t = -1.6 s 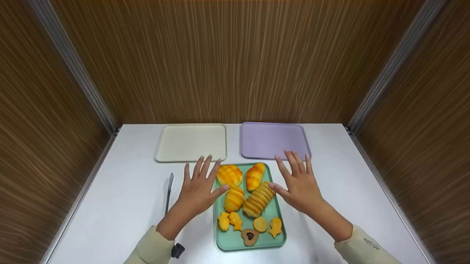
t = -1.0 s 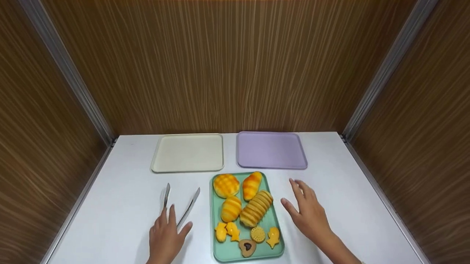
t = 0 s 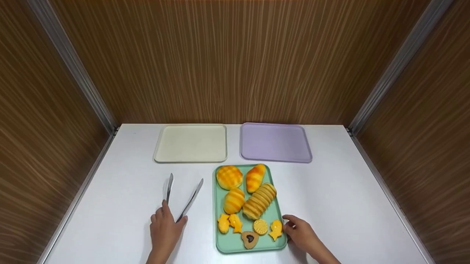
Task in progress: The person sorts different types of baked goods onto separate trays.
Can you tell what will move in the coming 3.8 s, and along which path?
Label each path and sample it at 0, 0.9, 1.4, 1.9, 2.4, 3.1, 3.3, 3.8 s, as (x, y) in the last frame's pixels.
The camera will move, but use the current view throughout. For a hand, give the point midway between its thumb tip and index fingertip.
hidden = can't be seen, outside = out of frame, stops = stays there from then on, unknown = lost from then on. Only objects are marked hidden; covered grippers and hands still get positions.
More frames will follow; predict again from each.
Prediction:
metal tongs: (179, 201) (186, 199) (199, 193) (201, 189) (202, 186) (207, 183) stops
left hand: (179, 206) (187, 205) (196, 197) (198, 191) (198, 188) (204, 184) stops

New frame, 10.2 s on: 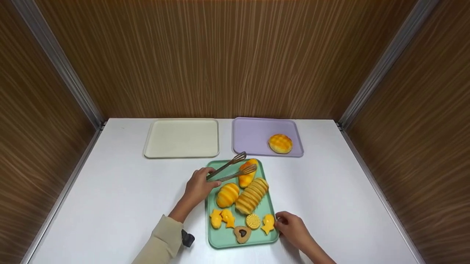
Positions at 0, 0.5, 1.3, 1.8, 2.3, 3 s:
tapered orange croissant: (248, 173) (248, 173) (247, 169) (245, 168) (245, 167) (247, 159)

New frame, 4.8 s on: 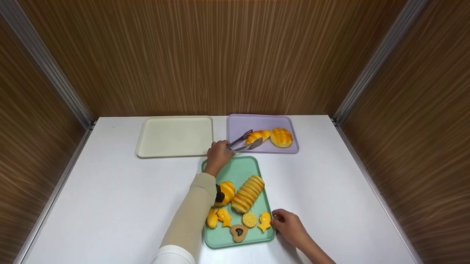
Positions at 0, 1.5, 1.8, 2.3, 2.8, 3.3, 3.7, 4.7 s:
metal tongs: hidden (212, 170) (205, 183) (198, 202) (197, 206) (198, 206) (198, 199) (217, 171)
small oval striped roll: (225, 193) (225, 193) (225, 193) (225, 193) (225, 193) (224, 192) (223, 187) (240, 161)

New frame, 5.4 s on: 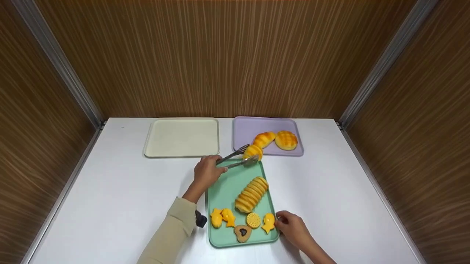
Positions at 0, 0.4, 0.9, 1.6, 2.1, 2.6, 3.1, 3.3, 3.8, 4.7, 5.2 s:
metal tongs: (233, 161) (234, 153) (236, 148) (236, 149) (234, 145) (234, 145) (231, 148) (231, 157) (227, 178) (221, 208) (227, 208)
small oval striped roll: (253, 153) (252, 147) (252, 141) (252, 142) (250, 138) stops
left hand: (229, 162) (230, 156) (233, 151) (233, 151) (231, 148) (231, 148) (228, 153) (227, 160) (223, 181) (218, 213) (222, 214)

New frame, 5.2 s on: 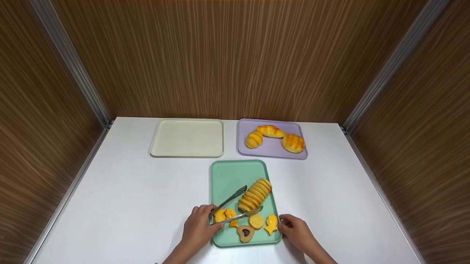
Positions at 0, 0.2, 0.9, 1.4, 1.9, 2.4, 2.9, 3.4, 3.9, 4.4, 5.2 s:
metal tongs: (230, 208) (229, 206) (232, 204) (231, 195) (234, 176) (240, 162) (246, 155) (248, 149) (249, 148) (248, 149) (241, 172)
long ridged bread: (255, 195) (255, 193) (255, 191) (255, 181) (256, 163) (260, 152) (263, 148) (264, 142) stops
left hand: (225, 214) (225, 211) (226, 208) (226, 199) (230, 179) (237, 166) (243, 159) (244, 153) (246, 149) (245, 151) (236, 173)

